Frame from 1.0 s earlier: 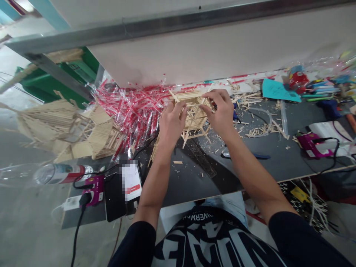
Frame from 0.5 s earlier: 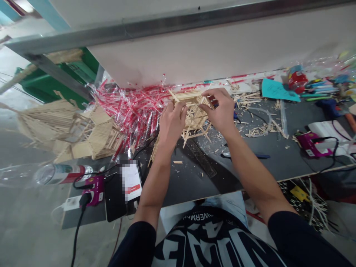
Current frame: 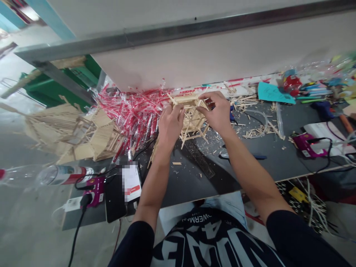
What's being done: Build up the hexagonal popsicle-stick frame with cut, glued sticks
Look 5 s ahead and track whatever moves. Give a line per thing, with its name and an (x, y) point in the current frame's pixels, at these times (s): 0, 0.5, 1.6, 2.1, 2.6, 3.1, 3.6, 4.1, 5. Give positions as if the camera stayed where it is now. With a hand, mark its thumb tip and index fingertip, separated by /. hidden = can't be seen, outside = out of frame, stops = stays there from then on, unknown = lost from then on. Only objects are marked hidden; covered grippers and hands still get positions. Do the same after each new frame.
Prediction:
hexagonal wooden stick frame: (192, 119) (189, 128) stops
blue-handled cutter: (226, 156) (226, 156) (226, 156) (237, 159) (235, 153) (239, 156) stops
short wooden stick: (189, 102) (189, 110) (185, 110) (183, 125) (180, 142) (177, 163) (184, 173) (187, 169) (189, 164)
long thin wooden stick: hidden hidden hidden hidden hidden (229, 123) (244, 138) (188, 159) (192, 155)
left hand: (182, 110)/(183, 109) (181, 113)/(183, 112) (179, 112)/(181, 112) (183, 110)/(180, 111) (182, 101)/(179, 105) (171, 165)/(172, 165) (181, 176)/(182, 176) (187, 172)/(189, 170) (193, 163)/(193, 162)
right hand: (196, 106)/(197, 100) (196, 114)/(195, 105) (254, 155)/(251, 149) (256, 168)/(252, 162) (234, 159)/(235, 149) (238, 128)/(236, 125) (255, 144)/(257, 145) (190, 170)/(187, 170) (190, 164)/(190, 169)

